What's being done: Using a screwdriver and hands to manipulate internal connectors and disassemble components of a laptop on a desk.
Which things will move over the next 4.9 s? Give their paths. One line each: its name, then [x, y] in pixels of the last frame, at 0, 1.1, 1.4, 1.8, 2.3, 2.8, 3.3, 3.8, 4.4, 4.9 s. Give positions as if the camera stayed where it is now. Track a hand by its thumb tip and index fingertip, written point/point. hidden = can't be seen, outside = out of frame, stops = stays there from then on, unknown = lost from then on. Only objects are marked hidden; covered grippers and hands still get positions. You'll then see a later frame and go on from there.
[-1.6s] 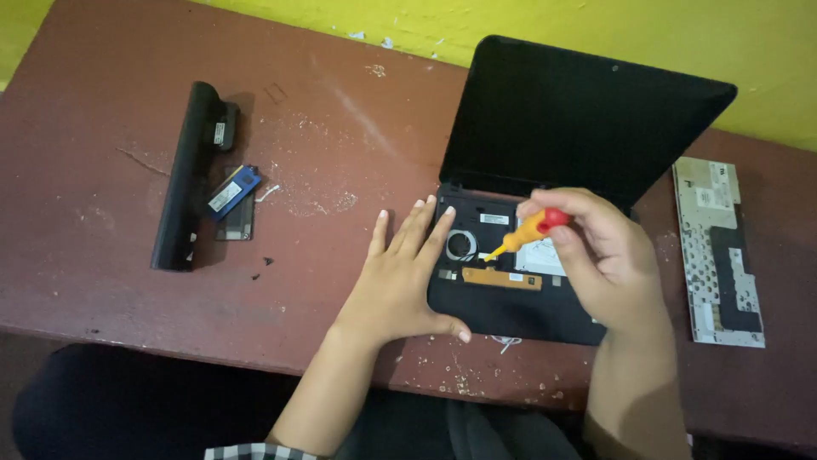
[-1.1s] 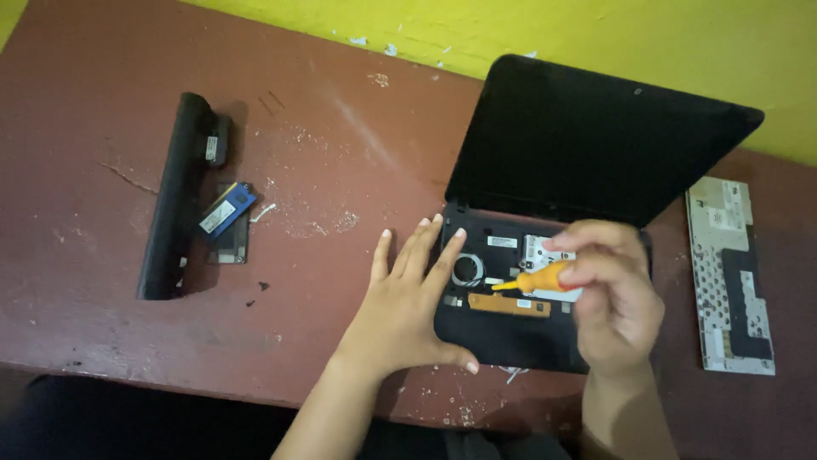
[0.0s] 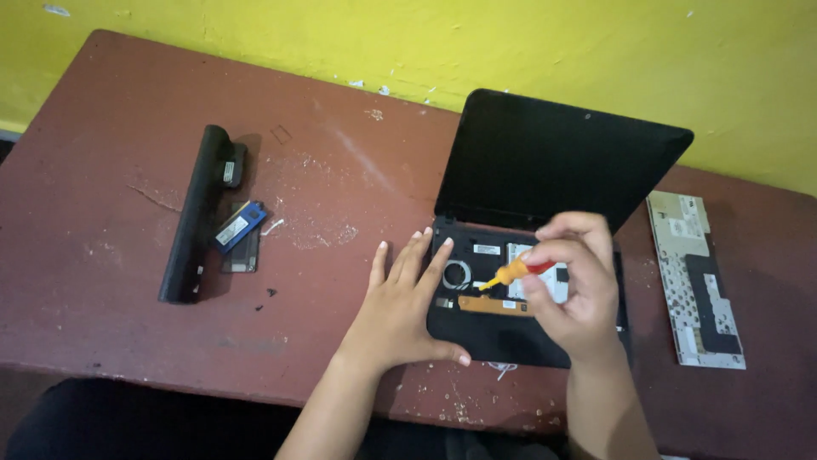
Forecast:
yellow-orange screwdriver with red cap: [513, 271] [529, 261] [525, 266] [528, 265] [527, 268] [527, 261] [537, 258] [539, 263] [715, 284] [642, 300]
left hand: [470, 372]/[449, 241] [471, 365]/[460, 293] [469, 364]/[459, 294] [470, 365]/[460, 295] [470, 366]/[458, 297] [468, 366]/[458, 296] [482, 337]/[459, 293] [459, 292]/[459, 287] [274, 292]/[275, 282] [260, 302]/[267, 290]
right hand: [527, 270]/[530, 255] [563, 265]/[547, 250] [566, 264]/[542, 257] [558, 273]/[545, 255] [524, 277]/[551, 260] [551, 263]/[545, 240] [562, 257]/[570, 236] [572, 260]/[595, 236] [769, 294]/[796, 283] [668, 298]/[688, 281]

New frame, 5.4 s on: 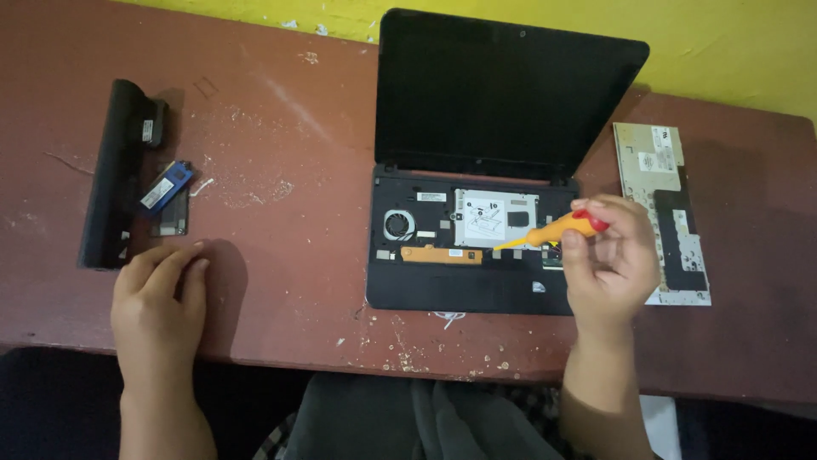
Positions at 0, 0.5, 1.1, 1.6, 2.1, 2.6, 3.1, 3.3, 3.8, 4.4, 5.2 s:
yellow-orange screwdriver with red cap: [554, 231] [541, 268] [546, 257] [524, 232] [536, 231] [533, 227] [534, 233] [538, 238] [537, 224] [536, 230] [543, 218]
left hand: [195, 260]/[192, 248] [197, 261]/[197, 244] [201, 262]/[195, 243] [311, 257]/[287, 222] [431, 330]/[396, 202] [428, 323]/[397, 201] [428, 319]/[396, 207] [429, 322]/[396, 206] [429, 317]/[397, 206] stops
right hand: [571, 226]/[585, 208] [540, 277]/[564, 269] [541, 255]/[579, 237] [535, 230]/[526, 218] [553, 217]/[557, 207] [554, 222]/[559, 190] [575, 225]/[560, 201] [562, 222]/[569, 215] [568, 222]/[572, 187] [551, 219]/[552, 197] [565, 204]/[566, 178]

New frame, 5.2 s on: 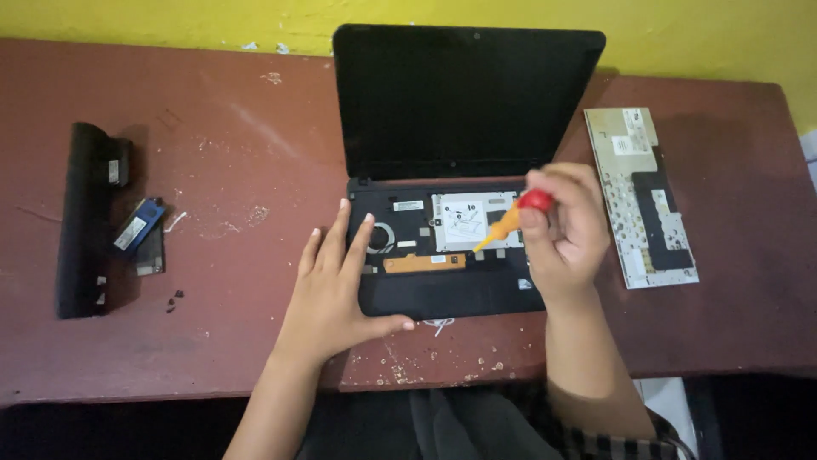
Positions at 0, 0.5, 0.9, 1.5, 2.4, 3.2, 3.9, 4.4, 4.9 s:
yellow-orange screwdriver with red cap: [509, 222] [513, 220] [510, 214] [544, 211] [601, 212] [592, 233] [554, 236] [570, 230] [570, 229]
left hand: [414, 326]/[369, 217] [415, 324]/[369, 217] [414, 324]/[372, 219] [416, 314]/[387, 227] [176, 308]/[178, 304] [178, 295]/[179, 284] [391, 275]/[345, 199] [416, 322]/[367, 213] [414, 316]/[370, 214]
right hand: [529, 205]/[527, 180] [544, 207]/[521, 190] [528, 203]/[523, 179] [574, 203]/[593, 182] [638, 208]/[672, 192] [610, 224]/[641, 205] [560, 245]/[555, 217] [605, 218]/[590, 205] [585, 208]/[595, 199]

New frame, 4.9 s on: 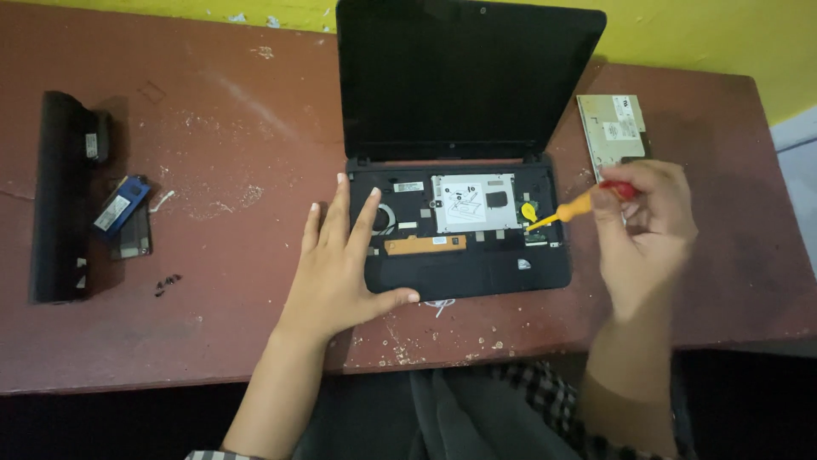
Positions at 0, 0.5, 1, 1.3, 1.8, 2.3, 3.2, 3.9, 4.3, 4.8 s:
yellow-orange screwdriver with red cap: [578, 206] [567, 184] [571, 198] [574, 194] [577, 190] [577, 198] [577, 181] [600, 204] [646, 210] [612, 221]
left hand: [420, 296]/[377, 193] [420, 300]/[376, 195] [425, 300]/[379, 194] [428, 295]/[381, 191] [423, 299]/[377, 194] [422, 336]/[387, 199] [420, 318]/[387, 198] [420, 313]/[384, 197] [444, 280]/[419, 197] [475, 256]/[475, 249]
right hand: [594, 185]/[604, 177] [585, 159]/[572, 127] [581, 180]/[586, 167] [585, 178]/[591, 159] [591, 169]/[606, 142] [595, 175]/[605, 169] [597, 165]/[590, 150] [622, 202]/[620, 173] [677, 208]/[697, 194] [673, 223]/[686, 204]

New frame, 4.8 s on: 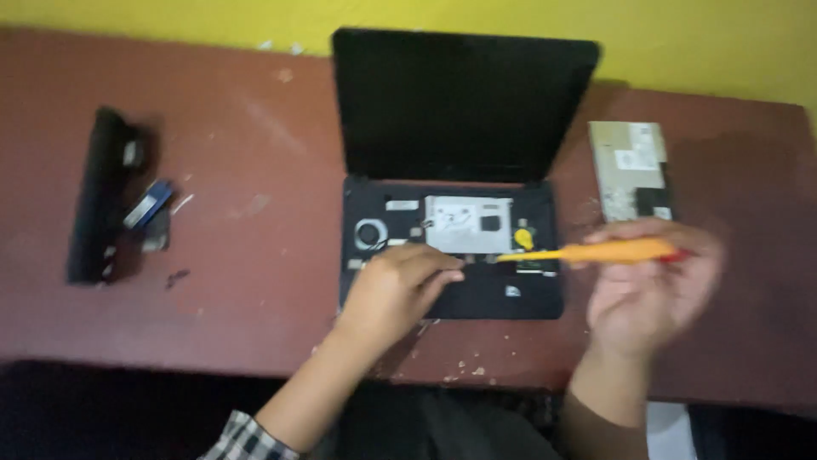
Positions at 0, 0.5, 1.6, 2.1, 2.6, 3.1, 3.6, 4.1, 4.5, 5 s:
yellow-orange screwdriver with red cap: [595, 253] [672, 242] [626, 234] [589, 230] [590, 215] [602, 207] [593, 199] [605, 204] [608, 222] [604, 222]
left hand: [451, 277]/[453, 269] [186, 283]/[188, 275] [180, 277]/[180, 265] [177, 277]/[170, 265] [348, 284]/[317, 216] [405, 337]/[358, 215] [404, 311]/[357, 204] [390, 309]/[359, 204] [389, 311]/[358, 210] [393, 324]/[360, 215]
right hand: [655, 261]/[675, 242] [691, 253]/[701, 252] [657, 227]/[689, 213] [564, 220]/[605, 203] [617, 189]/[608, 192] [636, 192]/[630, 167] [619, 178]/[627, 159] [640, 190]/[641, 163] [647, 213]/[637, 188] [638, 220]/[635, 194]

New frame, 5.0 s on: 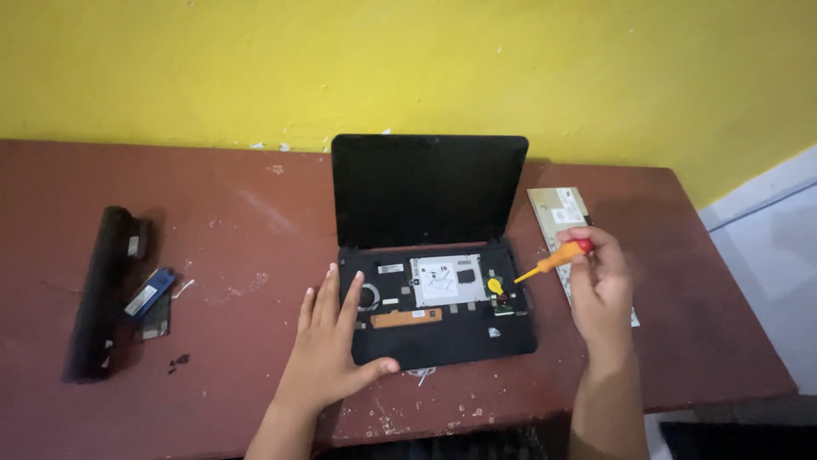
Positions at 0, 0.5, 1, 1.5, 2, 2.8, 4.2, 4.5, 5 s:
yellow-orange screwdriver with red cap: [554, 261] [555, 262] [548, 259] [552, 258] [552, 253] [450, 302] [542, 247] stops
left hand: [400, 372]/[360, 279] [406, 387]/[363, 280] [406, 386]/[364, 281] [406, 388]/[365, 285] [403, 381]/[361, 283] [384, 351]/[373, 308] [172, 367]/[159, 331] [167, 377]/[154, 339] [163, 380]/[152, 347]
right hand: [577, 256]/[571, 238] [577, 248]/[576, 239] [567, 250]/[566, 232] [569, 245]/[567, 232] [565, 248]/[564, 225] [490, 296]/[498, 278] [559, 230]/[567, 221] [552, 227]/[566, 221] [553, 228]/[570, 221]

